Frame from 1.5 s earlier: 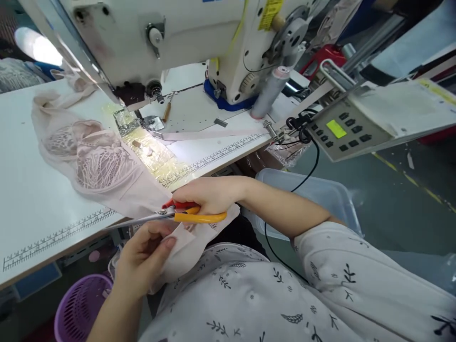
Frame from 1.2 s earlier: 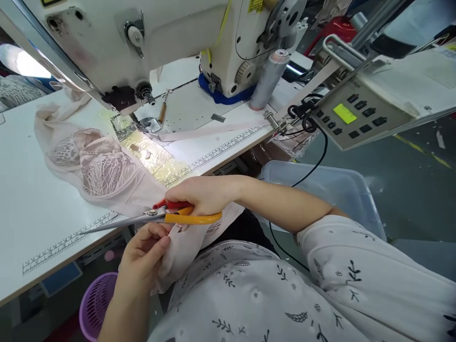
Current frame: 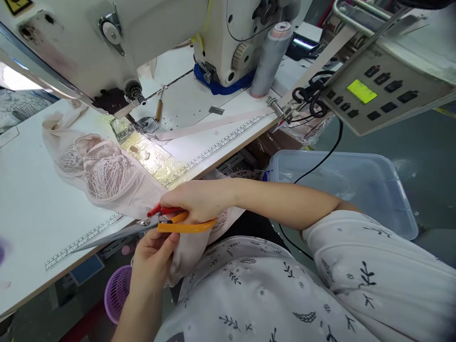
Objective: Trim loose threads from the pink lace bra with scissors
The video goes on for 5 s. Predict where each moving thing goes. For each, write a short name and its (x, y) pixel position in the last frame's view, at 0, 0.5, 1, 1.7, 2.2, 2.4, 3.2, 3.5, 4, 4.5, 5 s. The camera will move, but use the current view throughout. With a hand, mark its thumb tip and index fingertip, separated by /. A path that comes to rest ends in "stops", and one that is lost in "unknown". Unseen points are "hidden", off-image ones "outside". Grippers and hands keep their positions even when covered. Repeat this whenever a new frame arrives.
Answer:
red and orange handled scissors: (157, 223) (219, 238) (209, 240) (213, 229) (202, 236) (231, 214) (195, 246) (197, 238) (197, 246) (210, 247) (224, 240)
pink lace bra: (190, 247) (180, 251) (182, 255) (184, 255) (195, 263) (189, 250) (191, 265) (191, 258) (194, 263) (174, 268) (181, 262)
left hand: (178, 230)/(173, 223) (171, 231)/(170, 237) (176, 234)/(174, 240) (178, 234)/(177, 242) (196, 247)/(202, 246) (176, 250)/(181, 245) (183, 250)/(186, 263) (178, 248)/(185, 254) (185, 252)/(189, 262) (149, 264)/(158, 259) (156, 248)/(157, 249)
right hand: (178, 228)/(180, 216) (223, 268)/(235, 241) (209, 267)/(225, 245) (209, 250)/(228, 231) (206, 242)/(216, 231) (222, 219)/(235, 217) (209, 246)/(197, 244) (214, 242)/(197, 240) (208, 246)/(203, 248) (215, 244)/(213, 247) (215, 246)/(219, 245)

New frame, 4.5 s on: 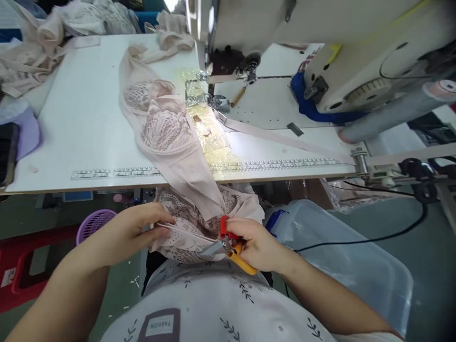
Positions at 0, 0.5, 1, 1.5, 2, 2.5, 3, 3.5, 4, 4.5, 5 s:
red and orange handled scissors: (229, 247) (244, 248) (267, 208) (263, 215) (248, 218) (245, 224) (245, 225) (260, 220) (249, 218) (252, 217) (249, 220)
pink lace bra: (187, 243) (195, 243) (230, 252) (223, 247) (211, 243) (204, 245) (203, 245) (209, 238) stops
left hand: (166, 226)/(173, 226) (184, 217)/(183, 218) (224, 216)/(235, 185) (233, 217)/(235, 227) (224, 209)/(210, 224) (224, 213)/(215, 225) (222, 214)/(212, 224) (206, 209)/(202, 222) (206, 219)/(205, 231) (206, 219)/(206, 232) (213, 223)/(207, 237)
right hand: (234, 246)/(234, 249) (231, 248)/(236, 250) (239, 223)/(242, 211) (228, 222)/(244, 213) (264, 250)/(254, 228) (250, 257)/(256, 232) (236, 247)/(257, 236) (245, 240)/(258, 224) (244, 242)/(261, 221) (250, 239)/(264, 219) (248, 242)/(264, 221)

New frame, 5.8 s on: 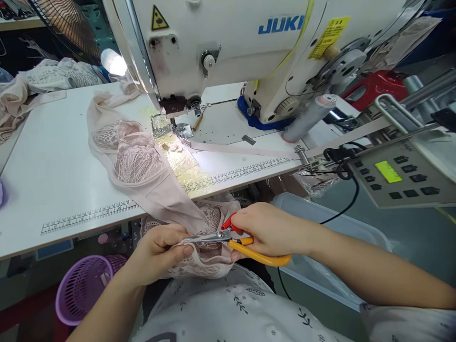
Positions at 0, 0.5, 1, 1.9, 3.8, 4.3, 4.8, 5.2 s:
red and orange handled scissors: (228, 237) (229, 237) (230, 235) (230, 234) (269, 240) (273, 257) (244, 233) (248, 227)
pink lace bra: (198, 262) (199, 263) (200, 262) (202, 258) (189, 271) (206, 299) (219, 256) (233, 244)
left hand: (192, 247)/(191, 261) (195, 246)/(192, 261) (196, 249)/(204, 257) (199, 242)/(194, 258) unknown
right hand: (236, 247)/(248, 239) (237, 244)/(251, 241) (240, 244)/(249, 238) (239, 239)/(250, 237) (250, 246)/(258, 244) (256, 264)/(270, 260) (237, 241)/(247, 241) (241, 245)/(247, 229)

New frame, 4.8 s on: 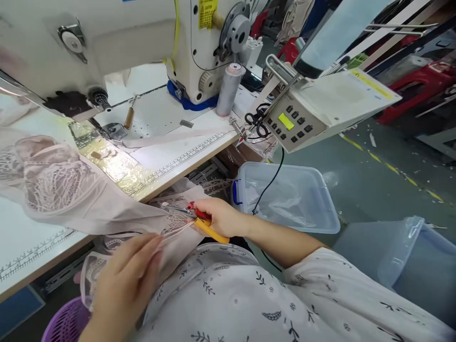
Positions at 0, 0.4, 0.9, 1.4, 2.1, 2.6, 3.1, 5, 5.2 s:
red and orange handled scissors: (196, 218) (197, 211) (195, 213) (196, 213) (203, 213) (241, 184) (286, 145) (165, 203) (170, 220)
pink lace bra: (175, 249) (185, 232) (177, 231) (175, 232) (172, 234) (144, 253) (79, 307) hidden hidden
pink lace bra: (50, 181) (50, 181) (50, 181) (50, 181) (50, 181) (50, 181) (50, 181) (100, 263) (111, 260)
left hand: (155, 253)/(161, 241) (176, 223)/(183, 221) (164, 216)/(169, 219) (162, 216)/(167, 219) (156, 217)/(159, 220) (118, 294)/(118, 266) (93, 327)/(95, 304) unknown
right hand: (192, 227)/(200, 223) (191, 230)/(197, 212) (195, 224)/(195, 211) (194, 223)/(205, 213) (194, 226)/(205, 216) (208, 225)/(216, 222) (252, 158)/(264, 161) (148, 224)/(160, 211) (158, 233)/(165, 222)

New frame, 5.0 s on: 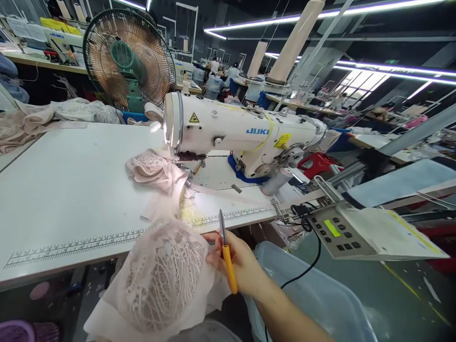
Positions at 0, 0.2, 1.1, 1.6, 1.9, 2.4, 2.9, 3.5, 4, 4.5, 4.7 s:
red and orange handled scissors: (226, 249) (225, 268) (198, 259) (182, 256) (178, 251) (178, 245) (174, 246) (172, 249) (214, 255) (200, 298) (196, 295)
pink lace bra: (162, 277) (171, 281) (127, 339) (176, 302) (171, 299) (171, 297) (170, 298) (170, 298) (171, 306) (169, 310) (167, 308)
right hand: (208, 261)/(218, 254) (211, 276)/(219, 268) (203, 268)/(212, 262) (193, 267)/(203, 259) (193, 265)/(201, 258) (192, 262)/(201, 253) (186, 267)/(198, 254) (187, 263)/(196, 255) (201, 274)/(210, 263) (197, 330)/(210, 315) (192, 329)/(208, 314)

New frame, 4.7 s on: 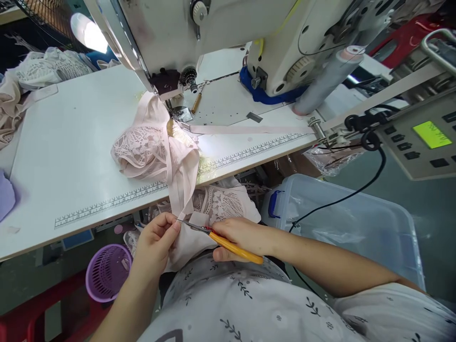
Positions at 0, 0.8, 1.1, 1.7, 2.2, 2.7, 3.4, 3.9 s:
red and orange handled scissors: (211, 234) (227, 221) (217, 237) (270, 195) (215, 236) (227, 233) (240, 199) (242, 189)
pink lace bra: (185, 245) (206, 245) (209, 254) (203, 241) (198, 255) (189, 251) (220, 246) (219, 241)
left hand: (181, 220)/(176, 227) (202, 237)/(204, 243) (209, 245)/(213, 248) (186, 242)/(187, 246) (189, 245)/(188, 254) (152, 242)/(157, 225) (208, 218)/(199, 180) (220, 213)/(226, 227)
right hand: (209, 259)/(224, 245) (214, 241)/(232, 229) (218, 246)/(232, 239) (257, 200)/(265, 203) (219, 246)/(228, 240) (227, 244)/(241, 237) (216, 221)/(218, 207) (214, 216)/(222, 201)

